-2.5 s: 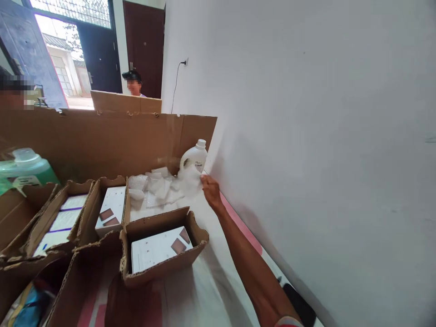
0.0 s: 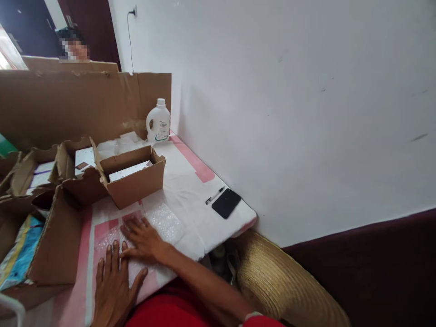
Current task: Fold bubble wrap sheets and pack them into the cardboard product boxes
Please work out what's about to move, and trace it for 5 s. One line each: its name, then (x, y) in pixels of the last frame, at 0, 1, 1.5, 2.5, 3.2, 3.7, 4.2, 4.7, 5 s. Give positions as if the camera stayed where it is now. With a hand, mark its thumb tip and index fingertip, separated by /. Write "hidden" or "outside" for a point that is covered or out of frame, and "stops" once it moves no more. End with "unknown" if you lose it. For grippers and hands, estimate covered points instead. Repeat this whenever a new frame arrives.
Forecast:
bubble wrap sheet: (146, 236) (146, 265) (143, 252) (144, 245) (145, 244) (144, 245) (144, 245) (143, 252) (140, 252)
left hand: (139, 271)/(126, 249) (98, 309)/(113, 290) (110, 283)/(108, 285) (139, 285)/(141, 264) (139, 285)/(143, 266) (112, 286)/(121, 278) (137, 297)/(135, 262) (138, 278)/(137, 276) (140, 280)/(126, 257)
right hand: (121, 256)/(123, 228) (190, 258)/(180, 253) (177, 235)/(182, 246) (180, 230)/(176, 229) (143, 272)/(140, 270) (142, 272)/(141, 269) (150, 275)/(147, 277) (160, 269)/(161, 276) (157, 265)/(161, 270)

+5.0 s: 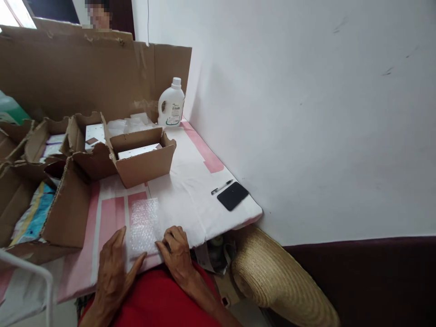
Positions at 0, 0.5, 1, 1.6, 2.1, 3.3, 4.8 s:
bubble wrap sheet: (143, 228) (141, 226) (142, 224) (142, 223) (148, 169) (130, 146) (207, 118)
cardboard box with white and brown carton: (143, 157) (143, 157) (143, 157) (143, 157) (143, 157) (143, 157) (203, 131)
left hand: (141, 252)/(130, 231) (135, 253)/(144, 245) (136, 229)/(135, 213) (145, 239)/(147, 222) (137, 207)/(134, 189) (119, 192)/(115, 181) (197, 146)/(192, 140)
right hand: (158, 242)/(162, 247) (159, 250)/(155, 238) (155, 220)/(156, 224) (150, 233)/(149, 219) (164, 173)/(158, 172) (146, 134)/(145, 131) (201, 151)/(213, 148)

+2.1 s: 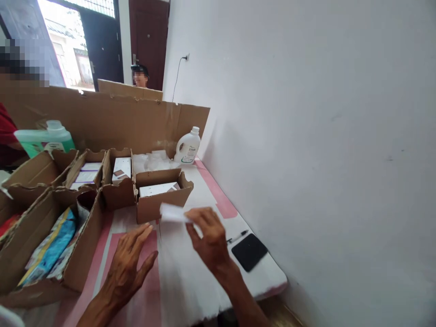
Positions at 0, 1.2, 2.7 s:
bubble wrap sheet: (174, 214) (155, 184) (222, 164)
cardboard box with white and brown carton: (162, 195) (162, 195) (218, 175)
left hand: (152, 251)/(153, 230) (136, 229)/(133, 216) (211, 187)/(206, 180)
right hand: (186, 220)/(181, 218) (171, 176)/(170, 172) (215, 194)/(226, 192)

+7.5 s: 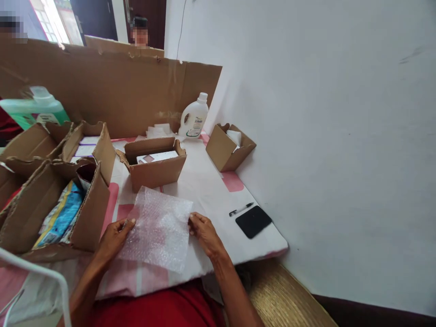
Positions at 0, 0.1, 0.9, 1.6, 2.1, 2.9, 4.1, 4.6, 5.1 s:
bubble wrap sheet: (158, 229) (157, 233) (162, 241) (159, 257) (164, 239) (162, 235) (169, 243) (171, 241) (170, 238)
left hand: (135, 219)/(133, 230) (133, 222)/(130, 229) (152, 248)/(146, 220) (134, 292)/(140, 265) (133, 264)/(137, 258) (144, 245)/(138, 227) (167, 275)/(168, 272) (158, 253)/(154, 258) (167, 255)/(171, 240)
right hand: (189, 215)/(186, 221) (193, 213)/(190, 218) (173, 234)/(182, 207) (189, 275)/(176, 261) (193, 252)/(188, 248) (187, 225)/(189, 234) (171, 268)/(166, 270) (185, 244)/(183, 246) (183, 235)/(184, 237)

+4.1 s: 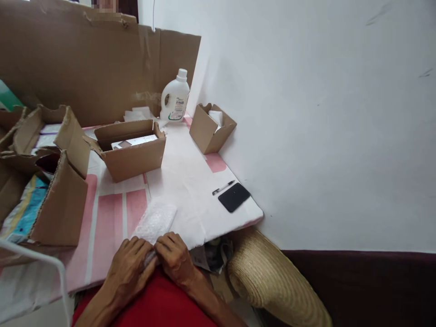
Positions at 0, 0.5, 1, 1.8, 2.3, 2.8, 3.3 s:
cardboard box with white and brown carton: (130, 151) (130, 151) (130, 151) (130, 151) (130, 151) (130, 151) (141, 148)
bubble wrap sheet: (154, 227) (155, 225) (156, 222) (139, 144) (143, 149) (138, 149) (239, 142)
left hand: (152, 256)/(154, 253) (142, 237)/(140, 243) (153, 238)/(155, 224) (95, 152)/(109, 130) (129, 146)/(133, 138) (126, 140)/(126, 130) (129, 163)/(117, 152)
right hand: (157, 249)/(153, 252) (169, 226)/(168, 228) (167, 217)/(169, 219) (138, 129)/(147, 132) (140, 138)/(140, 131) (143, 128)/(145, 125) (174, 146)/(165, 145)

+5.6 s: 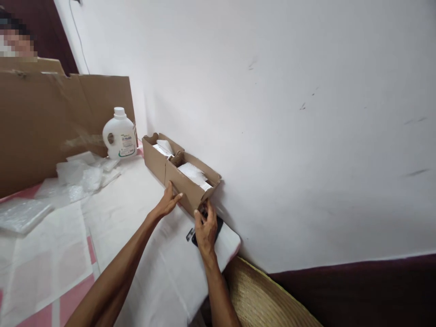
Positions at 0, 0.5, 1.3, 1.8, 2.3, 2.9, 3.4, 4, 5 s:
cardboard box with white and purple packs: outside outside outside (34, 245) (42, 281) (28, 292) (28, 302) stops
bubble wrap sheet: hidden hidden hidden hidden (89, 175) (134, 198) outside outside outside
left hand: (184, 193)/(178, 181) (57, 268)/(47, 248) outside outside/(41, 257) outside/(39, 307) outside/(35, 300) outside outside outside

